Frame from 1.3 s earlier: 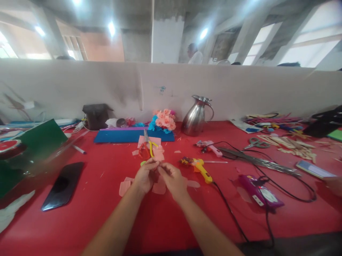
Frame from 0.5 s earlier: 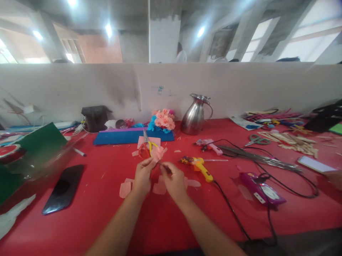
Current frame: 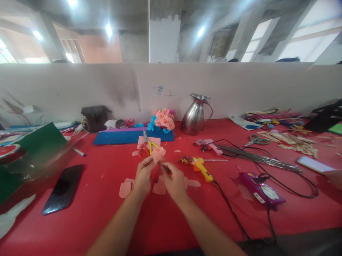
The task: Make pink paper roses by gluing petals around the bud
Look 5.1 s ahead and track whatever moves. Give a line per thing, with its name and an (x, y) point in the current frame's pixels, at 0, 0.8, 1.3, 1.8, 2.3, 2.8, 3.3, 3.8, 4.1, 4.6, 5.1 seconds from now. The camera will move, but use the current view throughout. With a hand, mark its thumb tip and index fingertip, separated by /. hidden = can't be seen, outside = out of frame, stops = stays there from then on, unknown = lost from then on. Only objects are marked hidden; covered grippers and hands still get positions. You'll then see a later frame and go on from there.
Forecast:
pink paper rose: (159, 154) (160, 155) (161, 158) (167, 155) (165, 156) (164, 157) (164, 157) (164, 156) (165, 157) (169, 163) (169, 169)
left hand: (158, 162)/(159, 157) (162, 161)/(160, 158) (165, 166)/(164, 159) (166, 165)/(167, 158) (163, 163)/(164, 159) (162, 163)/(164, 158) (162, 163)/(164, 158) (162, 162)/(163, 159) (163, 163)/(165, 159) (163, 165)/(165, 162) (165, 168)/(166, 168)
right hand: (161, 166)/(158, 165) (164, 164)/(165, 162) (165, 163)/(164, 164) (167, 161)/(165, 161) (165, 162)/(165, 163) (165, 162)/(164, 164) (165, 162)/(164, 163) (165, 164)/(164, 164) (164, 163)/(165, 162) (167, 167)/(165, 164) (167, 157)/(167, 163)

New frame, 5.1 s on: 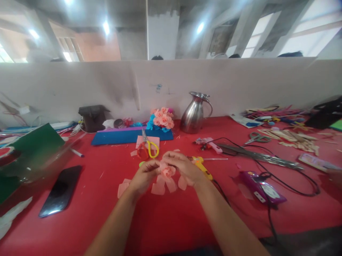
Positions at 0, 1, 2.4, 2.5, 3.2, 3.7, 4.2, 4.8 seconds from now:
pink paper rose: (167, 170) (166, 177) (158, 160) (157, 158) (162, 155) (159, 159) (158, 163) (160, 157)
left hand: (163, 169)/(164, 168) (162, 175)/(162, 171) (156, 164)/(155, 157) (155, 162)/(154, 157) (154, 158)/(153, 158) (154, 159)/(154, 159) (155, 160)/(156, 157) (158, 165)/(159, 156)
right hand: (165, 157)/(166, 163) (164, 166)/(164, 163) (158, 166)/(160, 158) (156, 165)/(158, 157) (159, 161)/(159, 157) (159, 165)/(157, 159) (158, 167)/(157, 163) (158, 164)/(158, 160)

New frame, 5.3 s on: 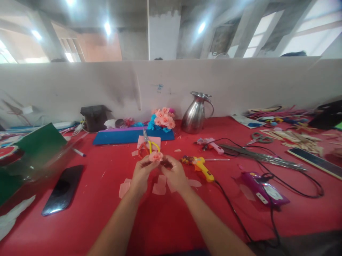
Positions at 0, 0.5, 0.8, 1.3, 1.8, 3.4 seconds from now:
pink paper rose: (156, 157) (142, 150) (143, 149) (144, 152) (145, 153) (160, 159)
left hand: (160, 161)/(159, 156) (144, 152)/(145, 152) (145, 153)/(146, 152) (148, 154)/(151, 154) (149, 155)/(151, 155) (157, 165)/(156, 164)
right hand: (158, 165)/(158, 161) (158, 162)/(157, 162) (159, 162)/(155, 160) (158, 163)/(152, 162) (158, 163)/(153, 162) (204, 158)/(202, 161)

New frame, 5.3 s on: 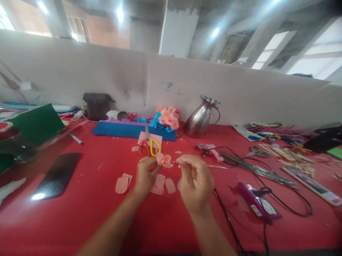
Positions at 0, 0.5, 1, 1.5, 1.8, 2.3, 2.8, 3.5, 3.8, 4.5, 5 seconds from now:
pink paper rose: (166, 161) (166, 161) (166, 161) (166, 161) (165, 160) (164, 159) (161, 158) (163, 162) (160, 158) (153, 153) (167, 164)
thin curling stick: (176, 162) (177, 162) (175, 162) (173, 161) (173, 161) (175, 160) (176, 159) (172, 166) (168, 163) (183, 178) (175, 173)
left hand: (162, 163)/(161, 169) (162, 164)/(161, 170) (162, 164)/(161, 170) (163, 164)/(163, 166) (162, 163)/(161, 168) (162, 163)/(161, 169) (159, 163)/(159, 168) (166, 165)/(168, 160) (165, 163)/(165, 159) (159, 159)/(156, 157) (171, 171)/(169, 169)
right hand: (183, 163)/(181, 161) (185, 165)/(183, 162) (182, 163)/(179, 161) (176, 161)/(173, 160) (174, 161)/(170, 162) (173, 160)/(170, 161) (190, 159)/(188, 158) (167, 164)/(165, 167) (168, 164)/(166, 168) (179, 175)/(178, 181) (174, 173)/(172, 176)

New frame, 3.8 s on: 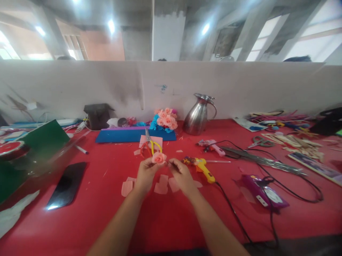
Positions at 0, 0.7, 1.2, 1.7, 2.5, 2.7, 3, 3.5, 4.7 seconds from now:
pink paper rose: (159, 159) (153, 155) (167, 164) (144, 150) (128, 145) (147, 148) (155, 158) (156, 160) (160, 161)
thin curling stick: (168, 163) (185, 176) (176, 172) (197, 180) hidden hidden hidden hidden hidden
left hand: (165, 163)/(164, 160) (159, 160)/(157, 158) (171, 171)/(169, 168) (150, 154)/(148, 154) (132, 149)/(132, 148) (151, 151)/(151, 148) (154, 161)/(155, 161) (156, 163)/(158, 162) (161, 165)/(163, 160)
right hand: (168, 164)/(167, 168) (180, 174)/(180, 179) (175, 172)/(173, 175) (193, 179)/(192, 184) (179, 164)/(176, 162) (163, 156)/(164, 146) (163, 160)/(160, 163) (165, 159)/(162, 166) (170, 158)/(169, 156)

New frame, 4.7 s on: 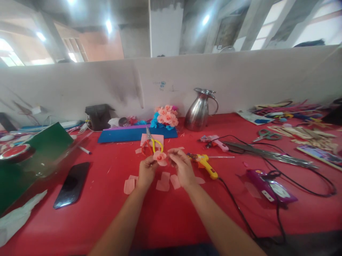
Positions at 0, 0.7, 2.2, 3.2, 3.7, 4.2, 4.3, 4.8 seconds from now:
left hand: (161, 162)/(164, 157) (159, 160)/(161, 159) (158, 162)/(161, 166) (160, 162)/(164, 161) (159, 159)/(160, 160) (159, 157)/(162, 160) (159, 157)/(161, 159) (158, 157)/(158, 158)
right hand: (170, 155)/(169, 153) (167, 158)/(168, 156) (159, 169)/(155, 164) (165, 157)/(165, 159) (168, 155)/(168, 157) (167, 155)/(168, 157) stops

